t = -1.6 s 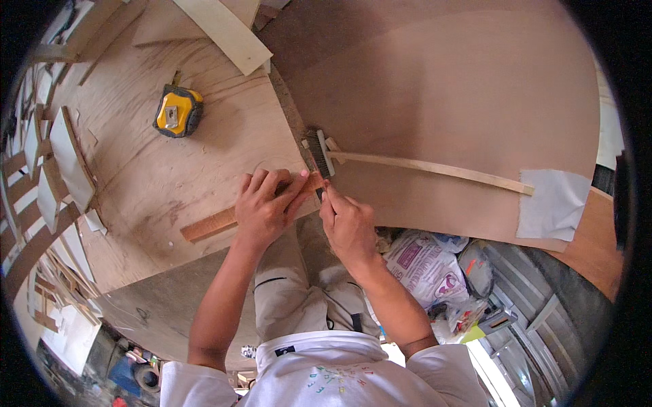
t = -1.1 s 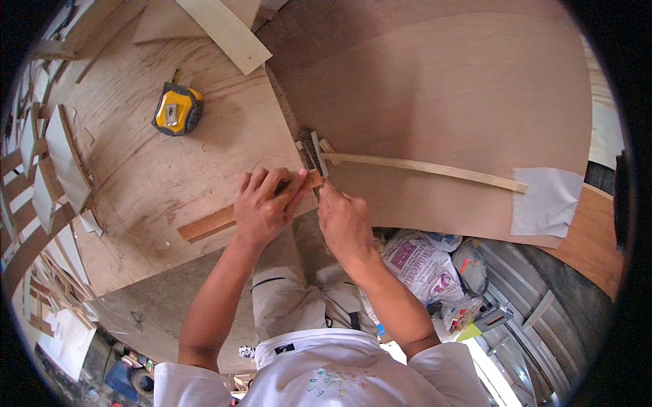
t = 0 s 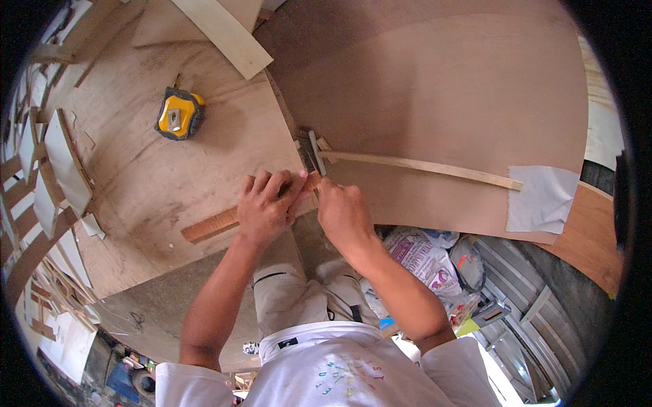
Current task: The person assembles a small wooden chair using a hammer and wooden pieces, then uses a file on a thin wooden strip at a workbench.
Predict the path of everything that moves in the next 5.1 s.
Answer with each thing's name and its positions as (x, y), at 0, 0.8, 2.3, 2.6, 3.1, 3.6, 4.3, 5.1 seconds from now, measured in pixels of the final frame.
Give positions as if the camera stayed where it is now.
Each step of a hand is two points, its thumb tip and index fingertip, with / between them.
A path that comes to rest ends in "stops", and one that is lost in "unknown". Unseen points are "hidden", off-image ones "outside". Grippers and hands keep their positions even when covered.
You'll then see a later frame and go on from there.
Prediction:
red hacksaw blade: (321, 183) (325, 200) (319, 186) (323, 193) (324, 191) (323, 188) (323, 187) (399, 231)
left hand: (300, 196)/(306, 171) (301, 199)/(306, 177) (298, 202)/(308, 177) (299, 199)/(306, 177) (300, 199)/(307, 176) (302, 196)/(307, 175) (300, 196)/(306, 174) (290, 183)/(291, 162)
right hand: (326, 192)/(325, 191) (328, 201)/(330, 204) (324, 201)/(325, 208) (325, 204)/(325, 207) (329, 204)/(331, 210) (328, 200)/(329, 205) (327, 195)/(326, 199) (409, 196)/(376, 179)

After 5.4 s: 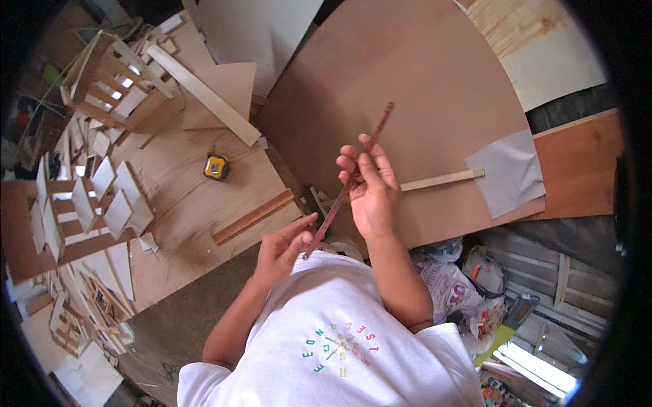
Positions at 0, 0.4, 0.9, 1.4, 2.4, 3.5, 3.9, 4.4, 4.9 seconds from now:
red hacksaw blade: (350, 181) (369, 231) (347, 269) (298, 233) (302, 204) (301, 201) (305, 215) (306, 216) (303, 206)
left hand: (310, 236)/(313, 217) (314, 281)/(315, 267) (313, 293)/(320, 290) (265, 220)/(264, 205) (282, 185)/(269, 166) stops
right hand: (368, 155)/(363, 139) (393, 208)/(419, 182) (340, 275)/(335, 264) (302, 240)/(305, 243) (299, 205)/(303, 212) stops

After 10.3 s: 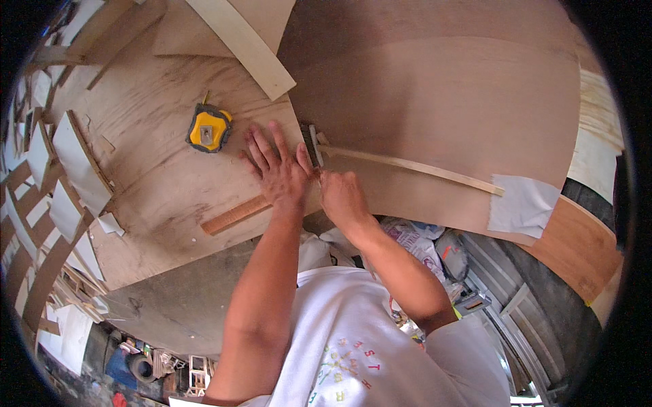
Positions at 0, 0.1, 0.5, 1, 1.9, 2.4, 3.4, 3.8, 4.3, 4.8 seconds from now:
red hacksaw blade: (322, 181) (325, 195) (322, 181) (324, 194) (322, 184) (324, 192) (324, 196) stops

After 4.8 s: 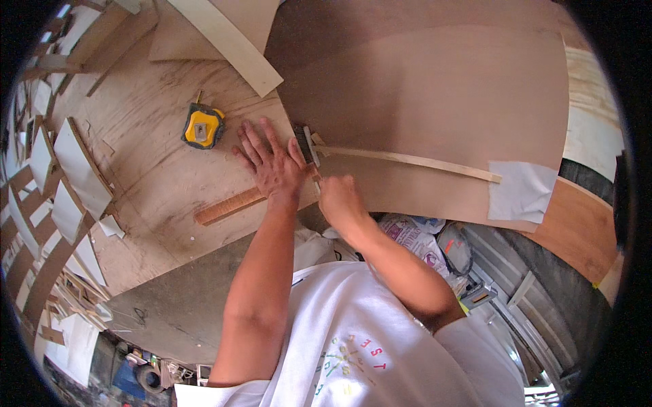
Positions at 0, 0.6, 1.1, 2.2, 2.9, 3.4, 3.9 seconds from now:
red hacksaw blade: (320, 189) (321, 190) (337, 184) (334, 176) (318, 176) stops

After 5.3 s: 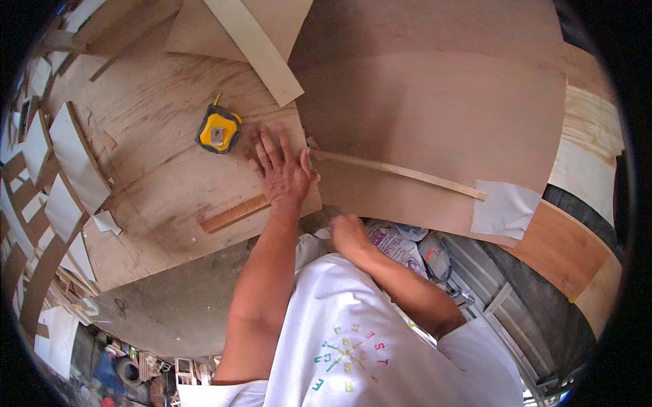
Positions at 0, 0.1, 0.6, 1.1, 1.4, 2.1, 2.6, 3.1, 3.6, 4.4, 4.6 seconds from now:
red hacksaw blade: (341, 204) (342, 205) (322, 192) (321, 194) (317, 184) (322, 199) (323, 198) (321, 205) (330, 183) (333, 169) (328, 180)
right hand: (335, 216)/(335, 215) (344, 212)/(344, 209) (323, 187)/(325, 193) (322, 189)/(323, 195) (322, 188)/(322, 193) (325, 202)/(326, 207) (325, 200)/(324, 199) (328, 218)/(328, 218) (321, 182)/(322, 178) (327, 175)/(323, 172) (330, 185)/(325, 183)

